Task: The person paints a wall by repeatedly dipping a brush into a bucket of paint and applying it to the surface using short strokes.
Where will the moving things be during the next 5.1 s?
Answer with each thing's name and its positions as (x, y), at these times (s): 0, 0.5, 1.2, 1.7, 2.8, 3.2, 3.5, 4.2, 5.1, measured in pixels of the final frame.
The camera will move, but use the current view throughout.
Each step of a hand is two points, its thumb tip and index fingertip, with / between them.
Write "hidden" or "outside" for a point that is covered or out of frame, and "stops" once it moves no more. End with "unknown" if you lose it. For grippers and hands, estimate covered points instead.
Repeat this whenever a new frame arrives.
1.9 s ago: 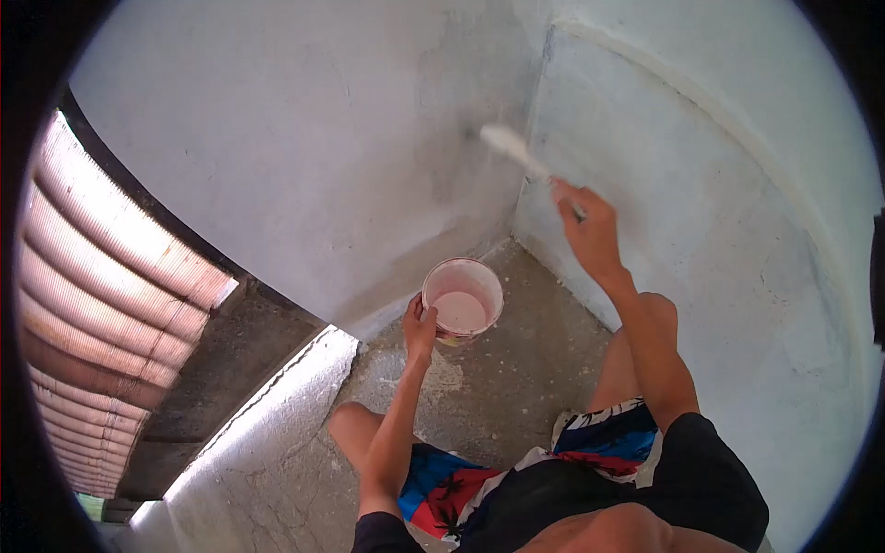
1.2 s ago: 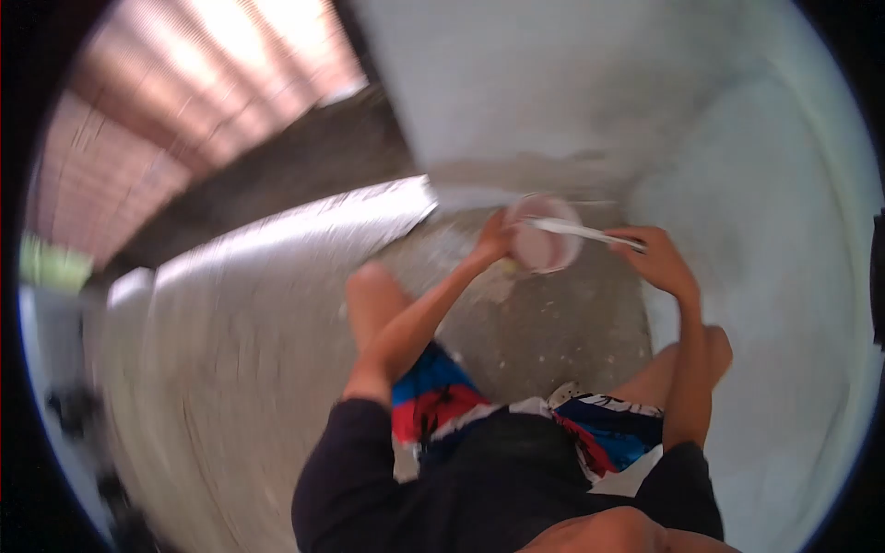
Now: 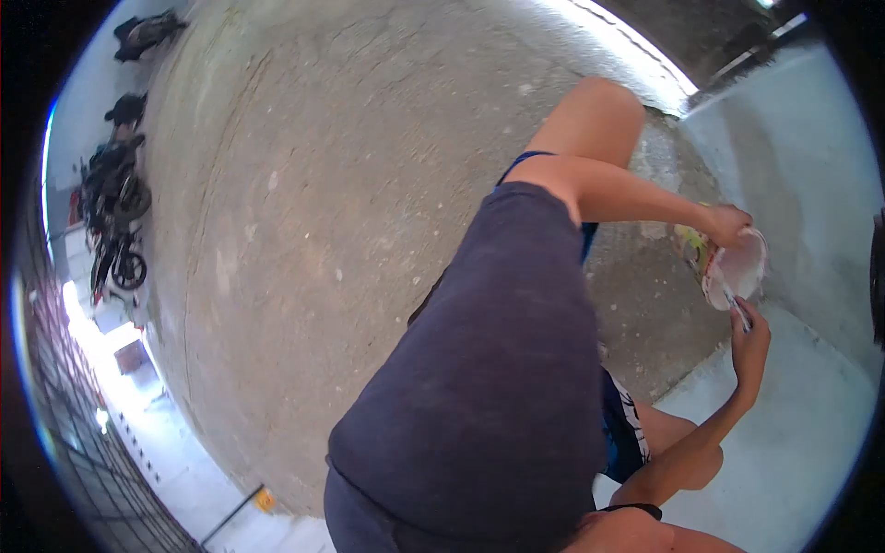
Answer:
small pink paint bucket: (729, 267) (749, 241) (764, 233) (762, 234) (759, 238) (762, 245) (745, 232) (756, 266) (751, 245)
long-handled white paintbrush: (733, 303) (772, 296) (845, 341) (833, 312) (821, 312) (857, 351) (820, 321) (745, 310) (743, 287)
left hand: (739, 247)/(744, 231) (751, 217)/(755, 201) (760, 198)/(766, 184) (760, 199)/(765, 187) (758, 204)/(764, 192) (761, 210)/(770, 194) (743, 195)/(748, 181) (752, 232)/(759, 216) (743, 212)/(749, 195)
right hand: (737, 312)/(740, 301) (775, 333)/(778, 322) (819, 391)/(827, 382) (809, 344)/(823, 335) (803, 343)/(811, 336) (821, 380)/(837, 380) (803, 361)/(812, 350) unknown

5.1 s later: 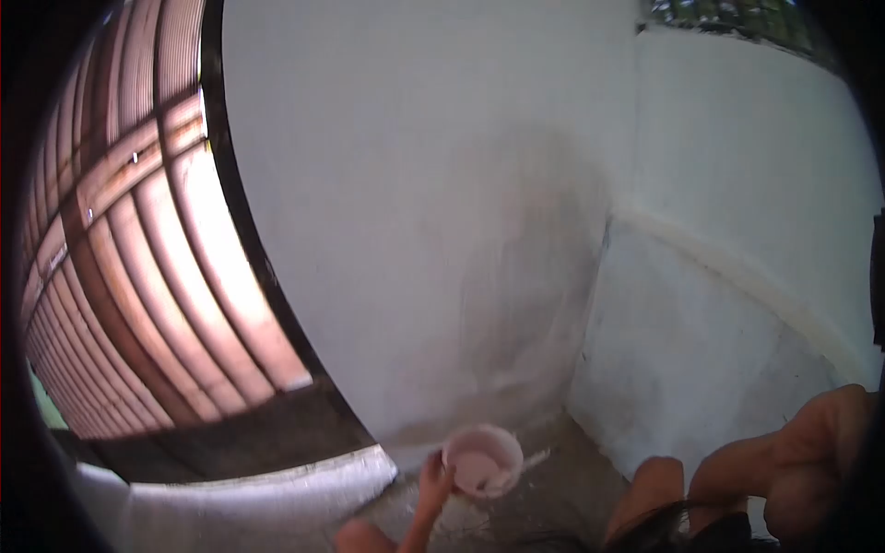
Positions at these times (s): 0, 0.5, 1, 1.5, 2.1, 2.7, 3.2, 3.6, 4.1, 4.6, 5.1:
small pink paint bucket: (481, 460) (477, 457) (458, 454) (453, 449) (447, 441) (446, 440) (440, 449) (451, 462) (472, 465) (476, 459) (467, 454)
long-handled white paintbrush: (516, 469) (511, 467) (487, 467) (492, 439) (475, 431) (469, 230) (464, 410) (496, 310) (471, 359) (475, 298) (492, 363)
left hand: (451, 468)/(443, 455) (447, 466)/(442, 452) (429, 464)/(419, 445) (424, 459)/(414, 441) (418, 450)/(412, 438) (416, 446)/(411, 435) (413, 459)/(406, 451) (424, 473)/(419, 463) (444, 472)/(435, 459) (448, 467)/(441, 454) (439, 464)/(432, 451)
right hand: (657, 338)/(684, 276) (609, 380)/(637, 326) (503, 475)/(502, 454) (522, 455)/(510, 437) (521, 448)/(500, 433) (547, 253)/(522, 223) (519, 454)/(489, 445) (540, 331)/(531, 313) (528, 424)/(497, 414) (532, 329)/(513, 309) (546, 416)/(521, 408)

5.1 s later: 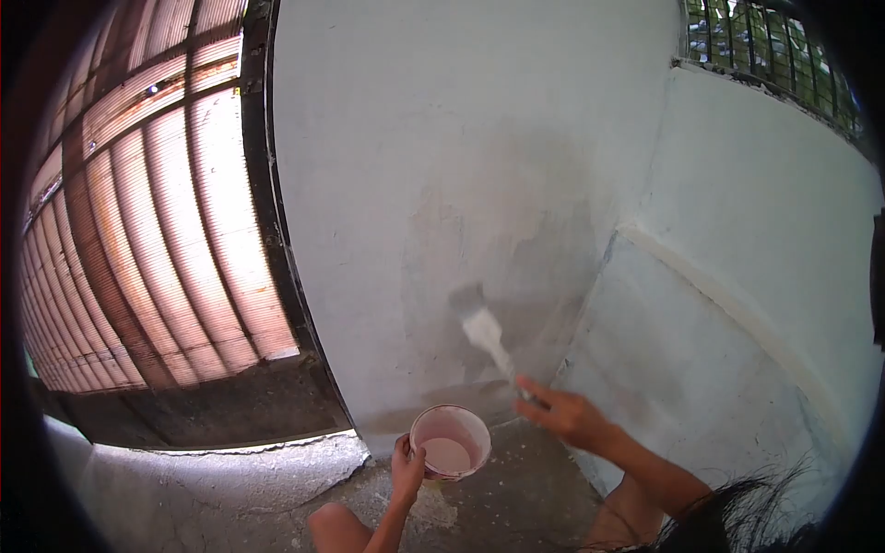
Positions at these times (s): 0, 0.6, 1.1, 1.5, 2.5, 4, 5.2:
small pink paint bucket: (449, 442) (434, 432) (406, 426) (403, 425) (406, 418) (421, 434) (386, 426)
long-handled white paintbrush: (498, 353) (559, 194) (406, 380) (458, 196) (454, 278) (461, 430) (411, 212)
left hand: (421, 450)/(414, 436) (400, 443)/(391, 426) (371, 442)/(366, 423) (367, 438)/(364, 417) (370, 426)/(370, 408) (385, 434)/(383, 414) (346, 425)/(352, 412)
right hand: (543, 410)/(523, 400) (607, 251)/(598, 221) (471, 431)/(442, 430) (509, 275)/(490, 246) (496, 330)/(476, 320) (493, 432)/(486, 422) (471, 281)/(461, 259)

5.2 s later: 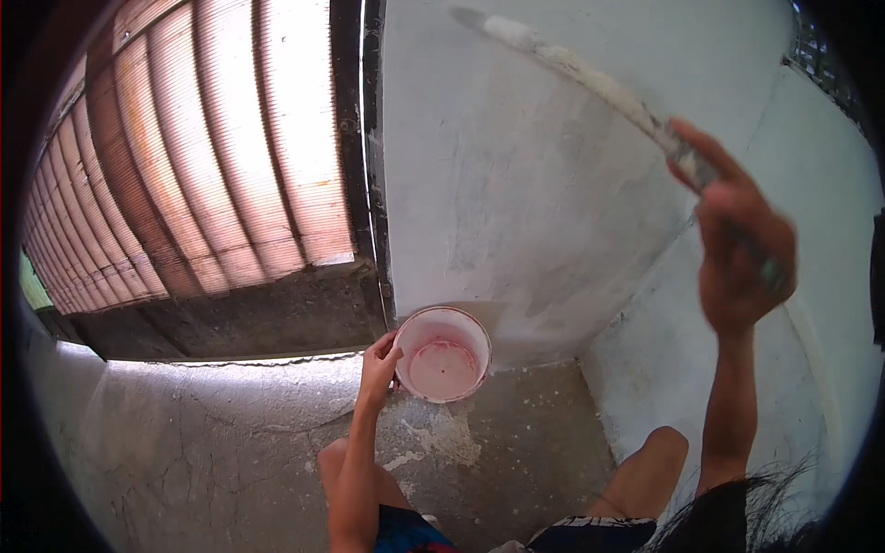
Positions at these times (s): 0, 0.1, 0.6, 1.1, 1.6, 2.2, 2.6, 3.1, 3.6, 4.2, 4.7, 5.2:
small pink paint bucket: (441, 354) (441, 354) (462, 392) (471, 381) (468, 382) (461, 398) (461, 385) (461, 382) (463, 411) (474, 443) (466, 438) (470, 427)
long-handled white paintbrush: (629, 106) (570, 173) (500, 315) (520, 221) (486, 281) (431, 327) (579, 93) (456, 314) (457, 338) (448, 338) (488, 331) (495, 369)
left hand: (398, 349)/(404, 333) (398, 352)/(403, 335) (434, 377)/(435, 366) (441, 371)/(440, 355) (439, 372)/(438, 352) (438, 374)/(435, 359) (439, 372)/(435, 359) (436, 371)/(434, 357) (437, 397)/(435, 380) (447, 426)/(453, 410) (439, 424)/(447, 405) (445, 416)/(451, 399)
right hand: (683, 210)/(688, 181) (602, 285)/(599, 262) (543, 361)/(526, 342) (559, 329)/(547, 325) (531, 330)/(515, 306) (485, 380)/(462, 378) (619, 186)/(632, 149) (517, 372)/(493, 352) (495, 406)/(479, 399) (491, 416)/(478, 408) (528, 390)/(518, 381) (524, 416)/(512, 407)

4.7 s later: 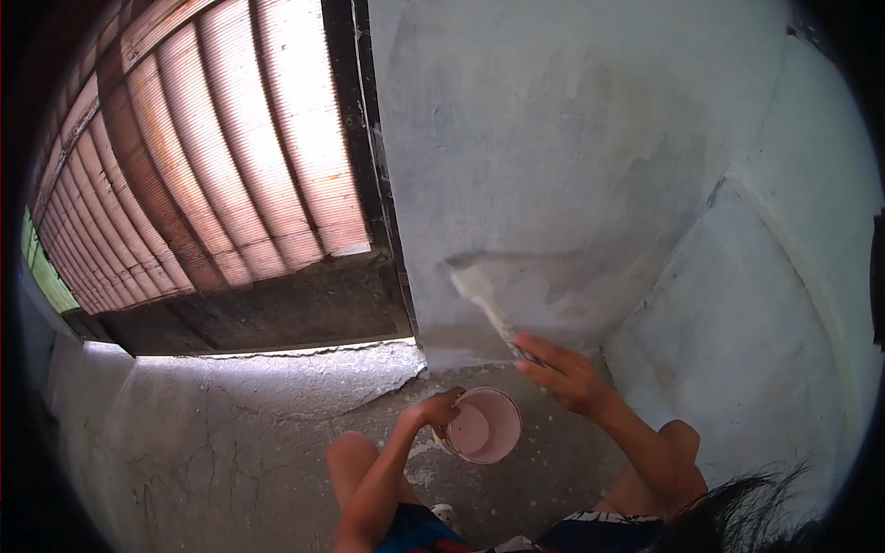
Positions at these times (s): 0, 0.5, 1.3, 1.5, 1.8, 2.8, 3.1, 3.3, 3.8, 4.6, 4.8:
small pink paint bucket: (481, 426) (486, 415) (508, 402) (514, 395) (516, 394) (536, 373) (532, 374) (529, 368) (516, 359) (517, 374) (508, 382)
long-handled white paintbrush: (494, 314) (507, 355) (540, 336) (575, 300) (528, 357) (539, 375) (539, 390) (555, 376) (592, 351) (568, 326) (549, 356)
left hand: (455, 411)/(464, 392) (462, 404)/(469, 387) (485, 392)/(485, 372) (492, 383)/(491, 366) (494, 379)/(495, 363) (496, 371)/(499, 343) (493, 371)/(495, 344) (493, 369)/(495, 345) (485, 363)/(483, 340) (489, 376)/(486, 356) (480, 381)/(479, 363)
right hand: (534, 374)/(523, 364) (536, 403)/(523, 393) (570, 387)/(557, 376) (596, 382)/(589, 370) (552, 404)/(539, 394) (564, 417)/(546, 408) (569, 425)/(546, 416) (580, 408)/(562, 389) (631, 338)/(628, 339) (586, 368)/(578, 385) (562, 382)/(563, 401)

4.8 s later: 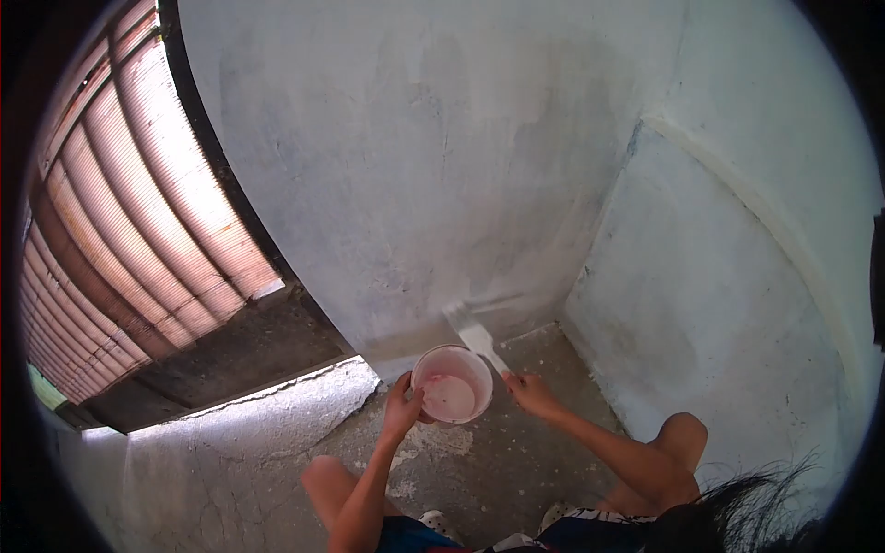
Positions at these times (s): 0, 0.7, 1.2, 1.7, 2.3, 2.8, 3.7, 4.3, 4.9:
small pink paint bucket: (451, 384) (458, 418) (463, 427) (462, 433) (455, 437) (448, 442) (448, 442) (457, 440) (476, 425)
long-handled white paintbrush: (485, 350) (497, 312) (472, 349) (464, 349) (417, 331) (413, 355) (466, 369) (436, 386) (468, 346)
left hand: (421, 390)/(417, 371) (430, 418)/(423, 397) (435, 424)/(434, 402) (435, 430)/(435, 409) (429, 433)/(431, 414) (423, 435)/(428, 417) (424, 432)/(429, 412) (433, 429)/(437, 410) (449, 419)/(451, 397)
right hand: (504, 375)/(512, 393) (518, 351)/(520, 373) (489, 367)/(495, 387) (479, 371)/(490, 385) (450, 370)/(459, 385) (433, 369)/(442, 391) (473, 375)/(473, 393) (453, 400)/(465, 419) (493, 370)/(502, 392)

